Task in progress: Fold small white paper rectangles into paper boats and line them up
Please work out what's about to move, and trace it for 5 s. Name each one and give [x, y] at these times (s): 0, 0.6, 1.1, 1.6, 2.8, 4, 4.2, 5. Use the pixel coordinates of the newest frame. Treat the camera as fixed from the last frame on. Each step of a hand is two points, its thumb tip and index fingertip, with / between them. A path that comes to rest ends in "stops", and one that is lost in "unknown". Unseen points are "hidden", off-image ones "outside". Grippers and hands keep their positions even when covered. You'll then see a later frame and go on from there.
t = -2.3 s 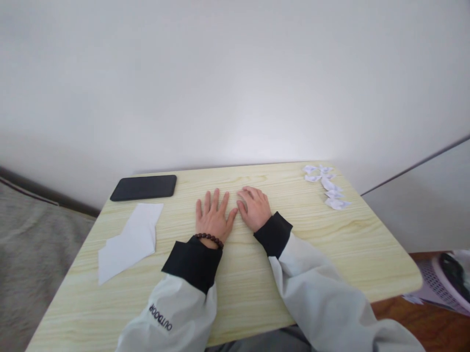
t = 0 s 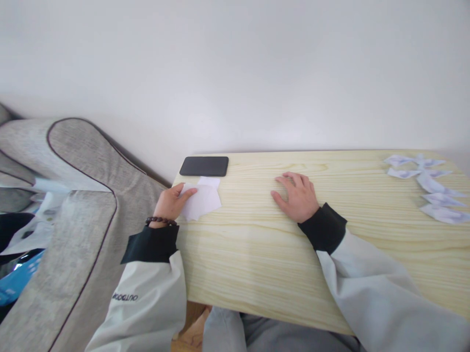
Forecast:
white paper sheet: [200, 200] [203, 192] [264, 187] [272, 191] [285, 181] [292, 182] [290, 185] [283, 189]
left hand: [197, 189]/[193, 194] [203, 183]/[201, 184] [259, 176]/[258, 178] [272, 183]/[268, 186] [277, 179]/[273, 185] [269, 169]/[277, 178] [279, 180]/[277, 181] [280, 181]/[277, 182]
right hand: [274, 192]/[277, 180] [274, 192]/[276, 180] [285, 183]/[281, 179] [280, 185]/[284, 185] [290, 179]/[286, 183] [297, 179]/[284, 178] [296, 181]/[283, 179] [291, 182]/[287, 179]

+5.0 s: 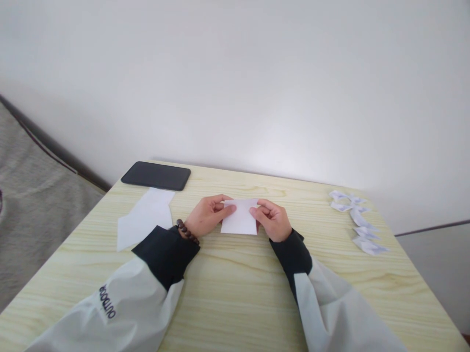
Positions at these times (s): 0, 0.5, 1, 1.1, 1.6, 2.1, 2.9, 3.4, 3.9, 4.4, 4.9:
left hand: [239, 207]/[238, 207] [225, 188]/[243, 200] [241, 206]/[241, 206] [240, 203]/[241, 207] [240, 205]/[240, 207] [241, 206]/[240, 206] [241, 206]/[240, 206] [241, 208]/[241, 204] [241, 207]/[240, 210] [243, 213]/[243, 217] [240, 213]/[240, 216]
right hand: [251, 209]/[248, 205] [257, 207]/[248, 205] [252, 209]/[248, 203] [250, 209]/[248, 204] [250, 211]/[248, 205] [250, 211]/[248, 204] [250, 212]/[248, 205] [250, 211]/[248, 204] [249, 213]/[246, 205] [245, 215]/[246, 217] [246, 217]/[247, 219]

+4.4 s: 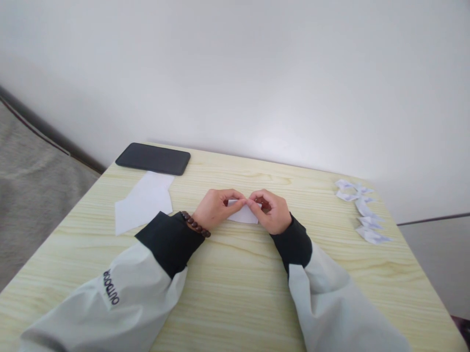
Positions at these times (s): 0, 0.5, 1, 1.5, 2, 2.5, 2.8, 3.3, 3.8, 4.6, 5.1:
white paper sheet: [244, 213] [242, 212] [241, 206] [244, 208] [246, 205] [246, 207] [247, 206] [247, 209] [247, 205] stops
left hand: [246, 200]/[245, 204] [243, 200]/[243, 203] [239, 194]/[237, 197] [240, 198]/[241, 199] [239, 197]/[240, 199] [238, 196]/[239, 199] [233, 190]/[237, 195] [242, 203]/[245, 201] stops
right hand: [248, 202]/[249, 204] [249, 204]/[249, 206] [259, 195]/[255, 197] [253, 200]/[250, 203] [255, 200]/[253, 202] [255, 198]/[254, 201] [257, 197]/[256, 200] [251, 197]/[254, 193] [258, 203]/[249, 199] [259, 206]/[247, 202] [263, 204]/[253, 205]

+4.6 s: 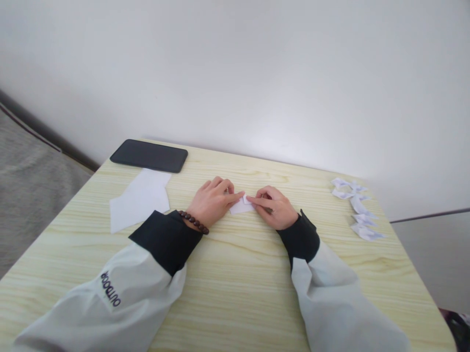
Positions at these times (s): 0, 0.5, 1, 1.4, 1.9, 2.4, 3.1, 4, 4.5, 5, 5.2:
white paper sheet: [243, 204] [246, 202] [243, 208] [244, 212] [241, 221] [242, 215] [243, 217] [242, 219] [245, 210] [249, 210] [251, 199]
left hand: [237, 198]/[244, 195] [240, 199]/[243, 196] [243, 201]/[241, 198] [246, 202]/[244, 203] [245, 207]/[244, 210] [245, 203]/[239, 209] [244, 205]/[243, 210] [243, 206]/[238, 212] [242, 199]/[245, 201] [243, 206]/[250, 203] [240, 202]/[244, 202]
right hand: [257, 204]/[246, 200] [261, 202]/[251, 203] [253, 202]/[249, 200] [253, 203]/[250, 207] [250, 209]/[248, 214] [260, 210]/[259, 215] [250, 209]/[248, 215] [258, 211]/[255, 218] [257, 202]/[255, 207] [256, 198]/[259, 194] [257, 199]/[255, 194]

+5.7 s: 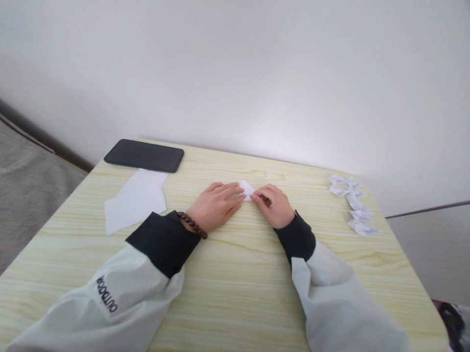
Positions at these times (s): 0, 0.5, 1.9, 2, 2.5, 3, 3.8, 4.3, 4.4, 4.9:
right hand: [253, 195]/[252, 198] [255, 199]/[253, 198] [252, 193]/[252, 195] [252, 193]/[252, 194] [252, 193]/[253, 193] [259, 195]/[255, 186] stops

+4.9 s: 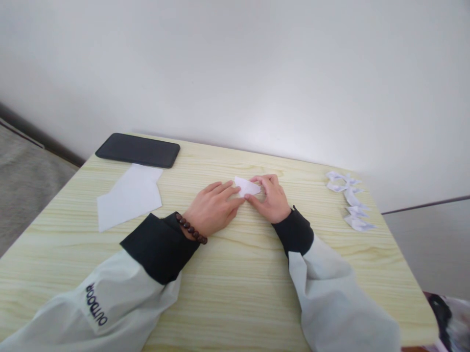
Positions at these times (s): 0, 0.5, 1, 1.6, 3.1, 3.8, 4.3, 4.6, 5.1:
white paper sheet: [246, 188] [244, 189] [241, 193] [238, 196] [241, 197] [239, 200] stops
left hand: [237, 206]/[244, 203] [235, 206]/[244, 203] [235, 196]/[241, 188] [236, 198]/[234, 190] [235, 198]/[233, 200] [236, 199]/[235, 194] [240, 201]/[239, 201] [239, 201]/[239, 202] [232, 202]/[243, 202]
right hand: [250, 196]/[252, 182] [258, 193]/[252, 180] [240, 201]/[245, 185] [242, 201]/[243, 188] [252, 197]/[250, 199] [246, 200]/[245, 192] [246, 201]/[245, 200] [247, 202]/[244, 204] [249, 198]/[246, 200]

